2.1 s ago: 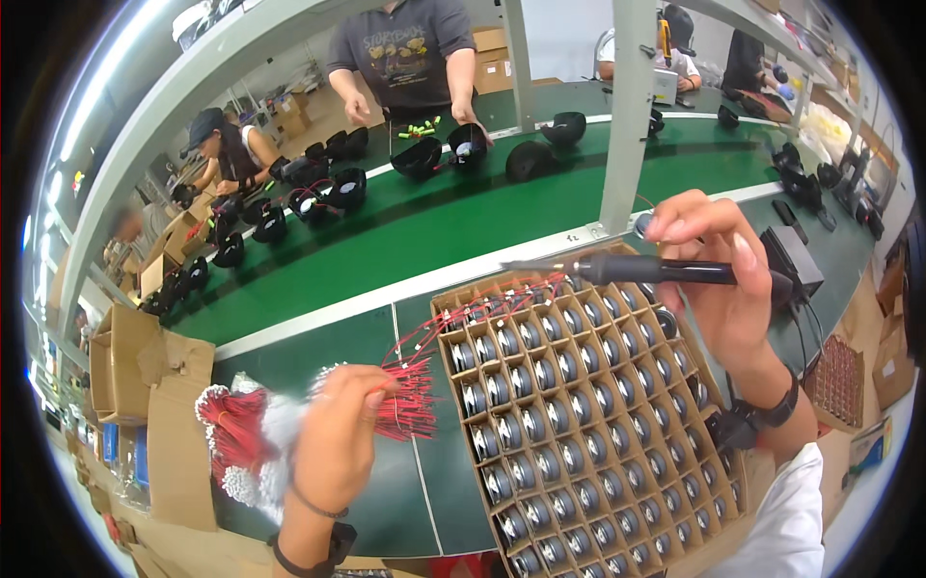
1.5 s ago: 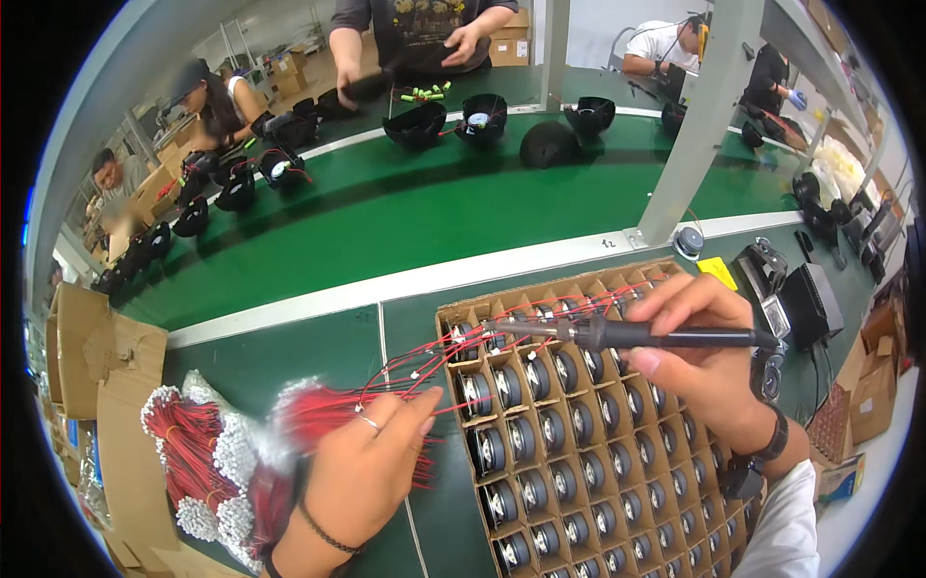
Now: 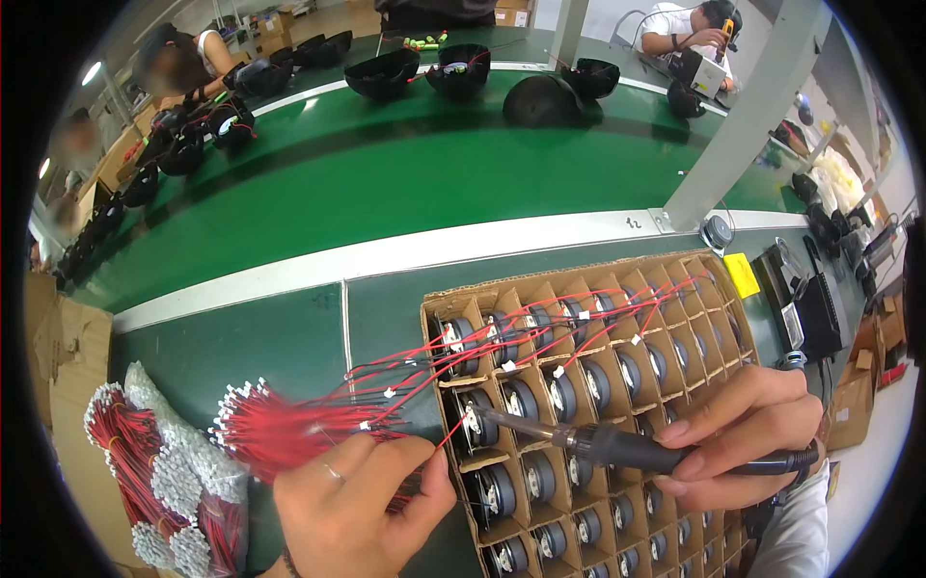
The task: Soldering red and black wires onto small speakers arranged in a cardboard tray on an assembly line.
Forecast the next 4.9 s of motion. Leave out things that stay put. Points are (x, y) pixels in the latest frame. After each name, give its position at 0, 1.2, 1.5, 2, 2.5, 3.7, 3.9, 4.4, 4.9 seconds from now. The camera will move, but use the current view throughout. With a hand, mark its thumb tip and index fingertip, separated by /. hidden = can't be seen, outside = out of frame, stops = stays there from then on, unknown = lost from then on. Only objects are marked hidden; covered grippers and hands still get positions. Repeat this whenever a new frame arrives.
black soldering iron: (625, 449) (614, 456) (613, 456) (613, 460) (614, 464) (604, 466) stops
left hand: (430, 460)/(423, 451) (444, 458)/(428, 458) (446, 459)/(430, 459) (448, 459)/(429, 457) (451, 458)/(430, 458) (453, 459)/(433, 459) (455, 458)/(433, 461) stops
right hand: (656, 488)/(678, 464) (640, 492)/(670, 487) (640, 487)/(670, 486) (644, 506)/(667, 497) (644, 514)/(664, 502) (642, 508)/(660, 506) (639, 507)/(654, 509) stops

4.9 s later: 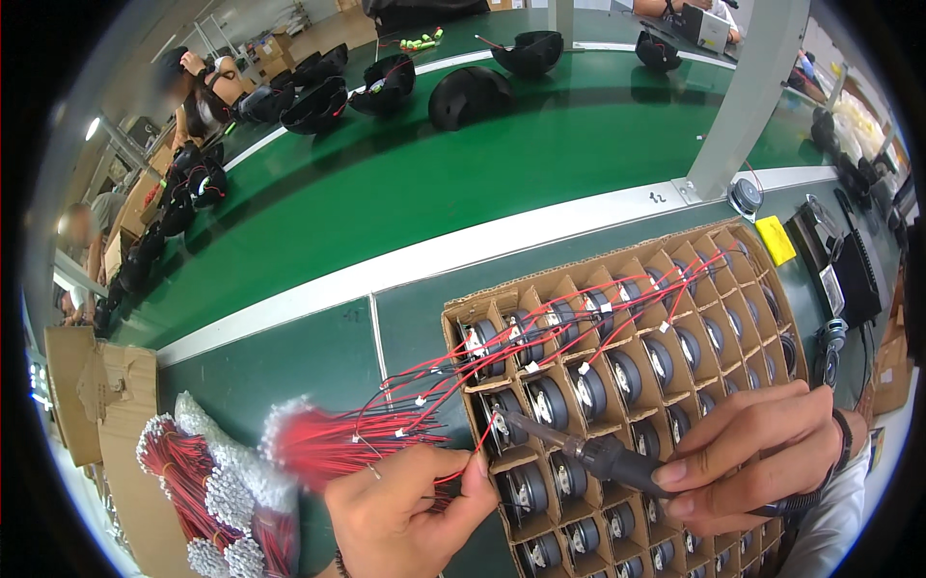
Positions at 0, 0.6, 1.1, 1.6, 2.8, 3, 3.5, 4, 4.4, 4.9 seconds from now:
black soldering iron: (631, 467) (630, 466) (630, 466) (629, 467) (626, 467) (626, 466) (628, 464) (644, 456) (650, 452) (643, 454)
red and black wire lead: (477, 449) (477, 450) (478, 450) (477, 451) (472, 448) (472, 447) (470, 448) (467, 465) (476, 461) (476, 458)
left hand: (487, 458)/(464, 464) (487, 458)/(464, 464) (488, 458)/(464, 464) (489, 458)/(463, 463) (482, 456)/(457, 464) (478, 457)/(457, 463) (478, 455)/(457, 465) (465, 478)/(453, 479) (464, 479)/(467, 466) (474, 474)/(471, 471)
right hand: (666, 510)/(673, 510) (667, 509)/(669, 507) (668, 510)/(667, 508) (665, 509)/(668, 508) (660, 509)/(669, 506) (661, 508)/(667, 506) (667, 505)/(673, 504) (689, 496)/(699, 493) (698, 497)/(704, 490) (702, 503)/(696, 495)

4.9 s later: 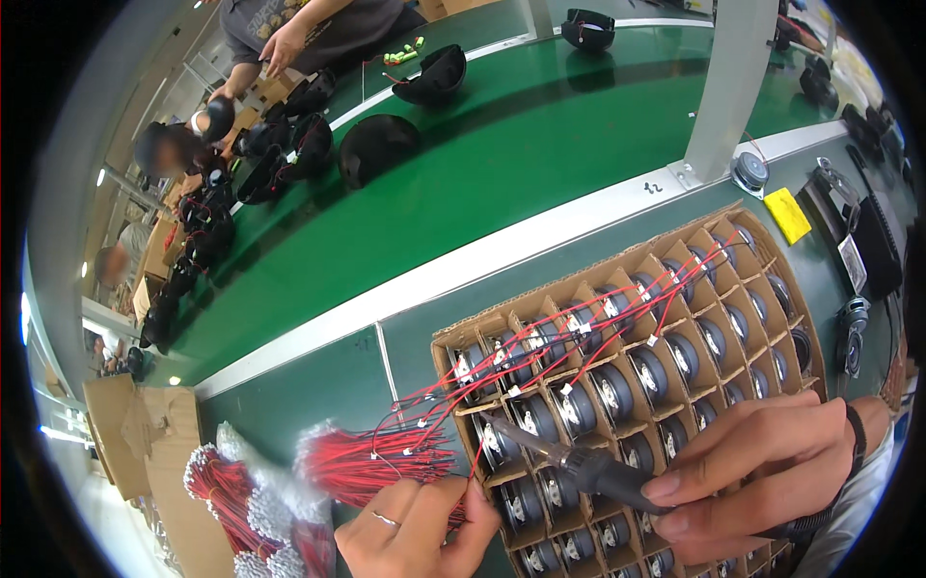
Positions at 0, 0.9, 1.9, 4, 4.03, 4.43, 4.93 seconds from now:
left hand: (471, 488)/(465, 487) (481, 479)/(471, 479) stops
right hand: (679, 529)/(662, 527) (659, 537)/(645, 534) (649, 536)/(641, 540) (656, 525)/(675, 525) (656, 524)/(676, 525) (657, 526)/(677, 524) (664, 522)/(697, 522)

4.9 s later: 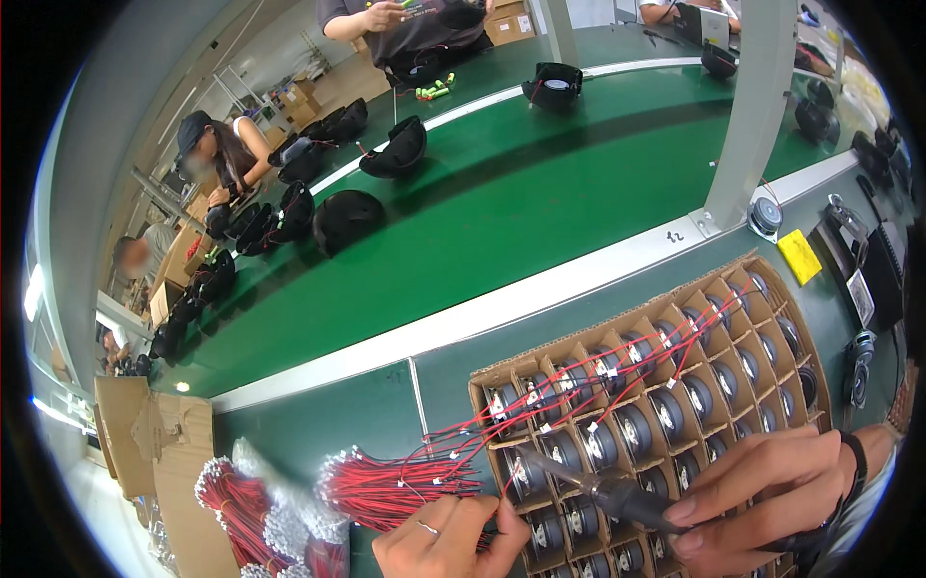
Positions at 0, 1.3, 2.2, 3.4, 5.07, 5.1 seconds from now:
black soldering iron: (641, 506) (658, 491) (663, 491) (646, 518) (634, 525) (636, 526)
left hand: (507, 504)/(496, 515) (497, 507)/(490, 511) (515, 549)/(521, 532) (491, 518)/(490, 514) stops
right hand: (673, 542)/(702, 541) (686, 524)/(712, 524) (716, 514)/(713, 511) (688, 559)/(707, 552) (663, 552)/(696, 546) (666, 550)/(698, 544)

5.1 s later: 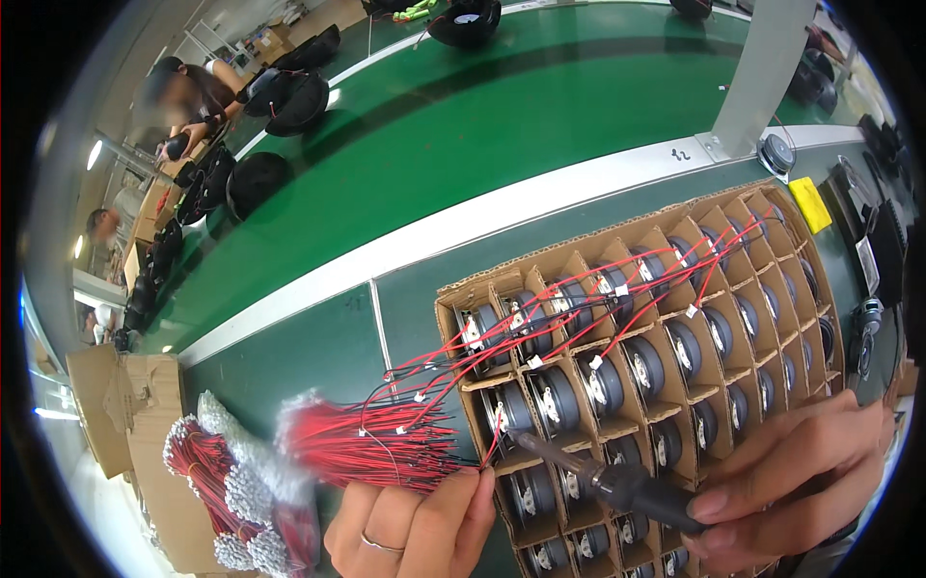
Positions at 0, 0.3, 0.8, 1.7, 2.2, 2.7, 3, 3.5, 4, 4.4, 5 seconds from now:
right hand: (690, 531)/(729, 525) (690, 551)/(727, 540) (679, 560)/(724, 542) (674, 557)/(719, 544) (675, 557)/(707, 549) (674, 550)/(714, 553) (679, 549)/(728, 555) (676, 549)/(726, 553) stops

